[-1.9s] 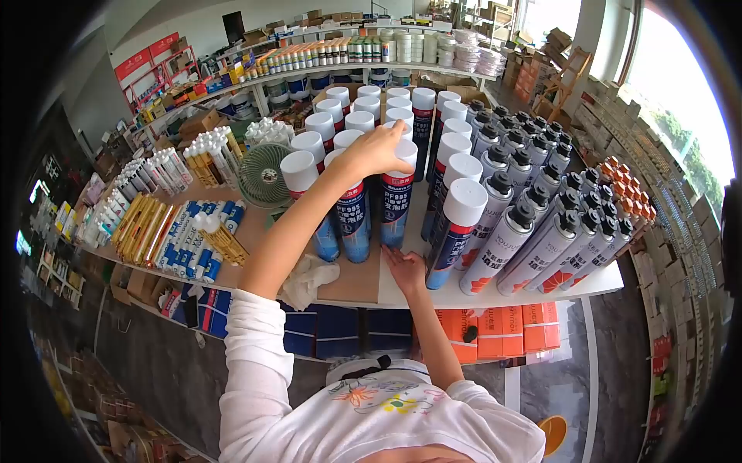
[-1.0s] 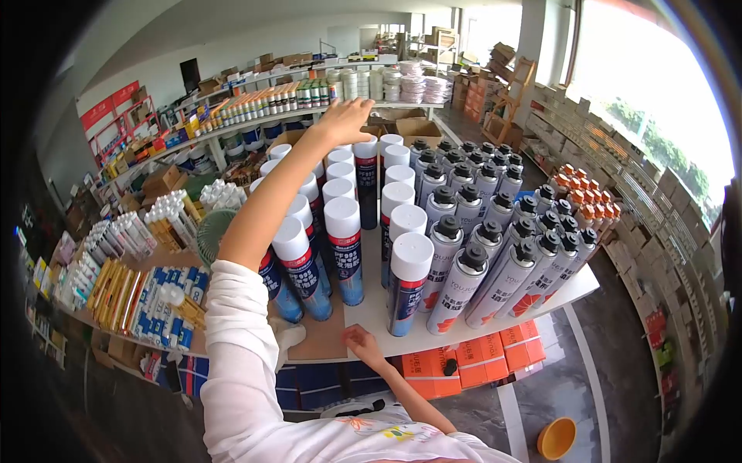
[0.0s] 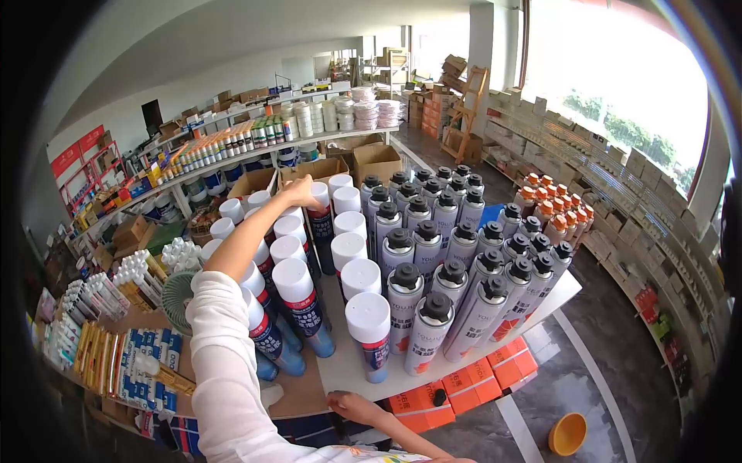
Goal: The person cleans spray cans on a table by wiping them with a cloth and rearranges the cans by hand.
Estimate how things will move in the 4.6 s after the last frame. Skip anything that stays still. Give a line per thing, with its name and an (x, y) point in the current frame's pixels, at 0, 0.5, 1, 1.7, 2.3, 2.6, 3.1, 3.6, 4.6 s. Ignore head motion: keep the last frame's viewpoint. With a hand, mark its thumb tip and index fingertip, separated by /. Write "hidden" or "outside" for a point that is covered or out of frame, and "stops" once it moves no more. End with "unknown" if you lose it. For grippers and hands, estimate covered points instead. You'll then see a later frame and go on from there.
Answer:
blue spray can with white cap: (322, 227) (322, 218) (270, 176) (168, 398) (310, 371) (315, 366) (335, 345) stops
left hand: (324, 213)/(306, 184) (325, 199)/(311, 172) (272, 134)/(246, 97) (109, 381)/(90, 275) (316, 377)/(291, 325) (322, 364)/(291, 313) (273, 390)/(269, 356) unknown
right hand: (331, 405)/(329, 402) (339, 412)/(337, 410) (332, 405)/(325, 398) (340, 393)/(338, 384) (357, 396)/(359, 379) (348, 390)/(354, 370) (330, 381)/(344, 355) stops

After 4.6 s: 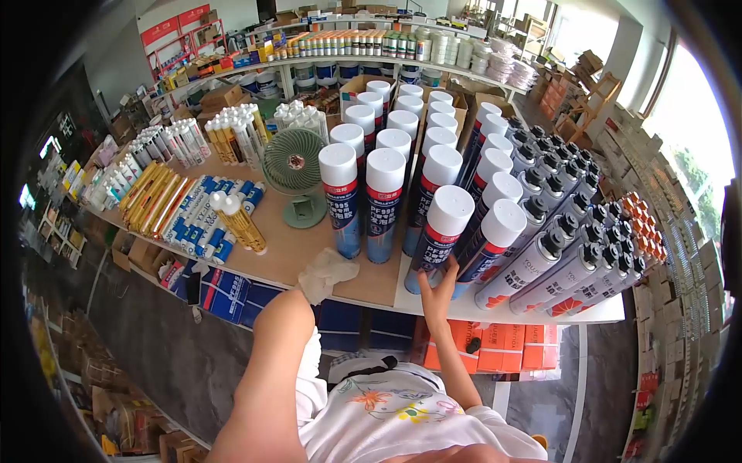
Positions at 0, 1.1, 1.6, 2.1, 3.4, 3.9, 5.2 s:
blue spray can with white cap: (436, 243) (435, 242) (436, 242) (435, 250) (441, 264) (426, 258) (425, 257)
off-white cloth: (326, 273) (326, 269) (325, 282) (387, 214) (461, 227) (434, 217) (439, 213)
left hand: outside (326, 265)/(316, 265) (333, 282)/(323, 271) (380, 218)/(376, 188) (463, 231)/(492, 205) (430, 213)/(457, 193) (442, 200)/(458, 180)
right hand: (419, 271)/(445, 253) (420, 237)/(452, 221) (420, 237)/(450, 223) (414, 248)/(447, 232) (403, 258)/(448, 228) (395, 259)/(434, 237) (401, 260)/(437, 243)

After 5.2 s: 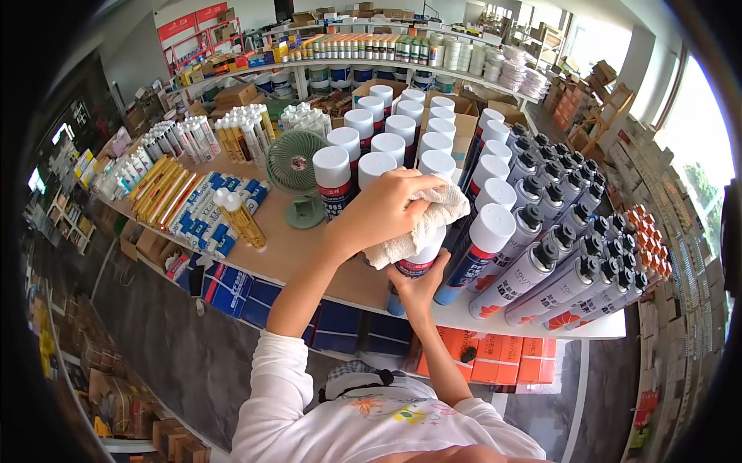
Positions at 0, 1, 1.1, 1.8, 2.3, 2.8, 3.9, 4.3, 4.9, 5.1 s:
blue spray can with white cap: (414, 262) (411, 264) (410, 263) (422, 249) (416, 251) (416, 260) (408, 262) (408, 261) (408, 259) (411, 250)
off-white cloth: (422, 218) (379, 243) (372, 245) (403, 260) (408, 268) (389, 260) (379, 238) (380, 238) (378, 242) (386, 256)
left hand: (426, 205)/(444, 185) (369, 223)/(377, 207) (365, 234)/(368, 216) (397, 275)/(408, 275) (396, 281)/(405, 281) (389, 260)/(383, 259) (368, 247)/(373, 243) (377, 247)/(379, 246) (375, 251)/(376, 249) (405, 287)/(403, 288)
right hand: (388, 264)/(427, 248) (386, 276)/(424, 234) (383, 273)/(425, 247) (391, 271)/(410, 251) (391, 270)/(410, 252) (389, 268)/(424, 249) (383, 264)/(422, 257) (383, 261)/(425, 254) (384, 262)/(425, 256) (387, 264)/(412, 251)

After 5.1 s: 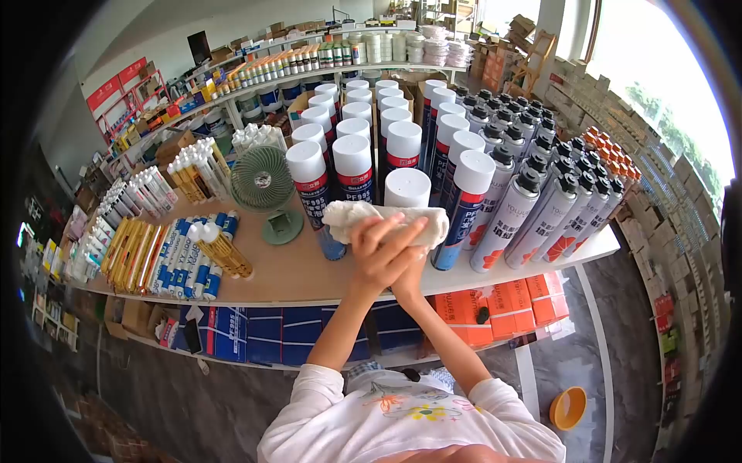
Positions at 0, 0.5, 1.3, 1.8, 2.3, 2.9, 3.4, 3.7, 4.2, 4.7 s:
off-white cloth: (388, 223) (378, 213) (387, 238) (390, 236) (396, 224) (372, 210) (351, 237) (390, 229) (368, 220) (375, 208)
left hand: (416, 247)/(415, 249) (384, 234)/(394, 229) (393, 259)/(404, 254) (393, 242)/(400, 238) (401, 229)/(410, 225) (367, 219)/(371, 209) (342, 244)/(329, 207) (388, 240)/(412, 233) (367, 233)/(377, 225) (378, 219)/(388, 210)
right hand: (386, 241)/(405, 221) (378, 243)/(415, 223) (386, 242)/(416, 223) (384, 238)/(417, 220) (382, 227)/(417, 208) (382, 232)/(419, 213) (379, 242)/(416, 222) (375, 244)/(407, 214) (380, 241)/(414, 222) (380, 234)/(417, 217)

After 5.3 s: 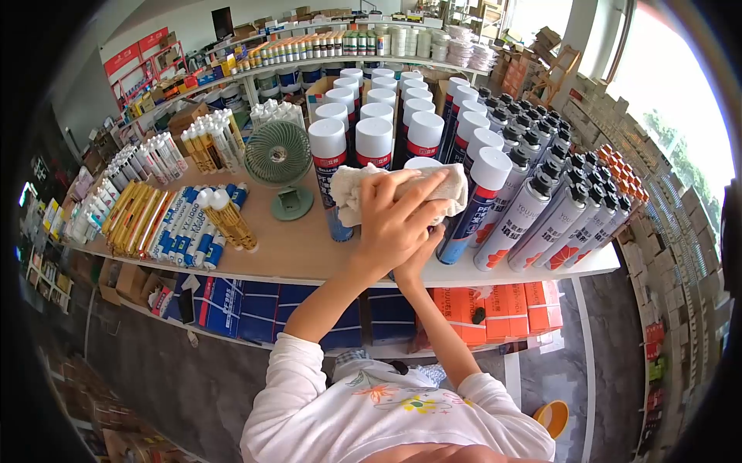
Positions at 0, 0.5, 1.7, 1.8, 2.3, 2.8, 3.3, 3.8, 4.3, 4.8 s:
off-white cloth: (402, 192) (389, 216) (423, 164) (422, 166) (432, 159) (404, 172) (425, 226) (401, 201) (420, 217) (378, 204)
left hand: (425, 211)/(441, 203) (395, 234)/(410, 228) (409, 161)/(437, 153) (409, 161)/(438, 154) (411, 160)/(441, 152) (380, 187)/(409, 167) (427, 239)/(448, 230) (394, 214)/(404, 202) (421, 233)/(438, 227) (372, 211)/(387, 198)
right hand: (393, 227)/(425, 214) (391, 228)/(426, 211) (397, 230)/(429, 210) (402, 234)/(421, 204) (401, 223)/(437, 213) (404, 215)/(441, 210) (406, 223)/(435, 206) (402, 219)/(442, 215) (406, 222)/(438, 214) (403, 216)/(443, 215)

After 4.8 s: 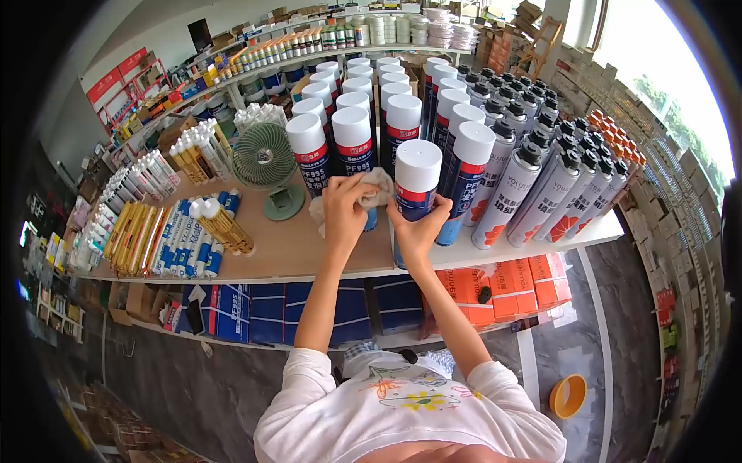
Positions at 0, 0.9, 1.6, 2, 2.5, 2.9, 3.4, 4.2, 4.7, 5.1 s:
off-white cloth: (362, 192) (340, 251) (340, 251) (352, 245) (360, 244) (366, 246) (409, 203) (420, 230) (426, 201) (419, 229)
left hand: (358, 200)/(371, 185) (409, 218)/(382, 178) (432, 196)/(386, 156) (373, 252)/(371, 232) (363, 256)/(367, 232) (362, 257)/(362, 234) (410, 224)/(417, 205) (431, 249)/(437, 235) (427, 224)/(439, 203) (427, 247)/(440, 231)
right hand: (390, 201)/(431, 196) (389, 202)/(429, 198) (395, 202)/(432, 195) (391, 201)/(431, 196) (394, 229)/(443, 200) (393, 251)/(416, 229) stops

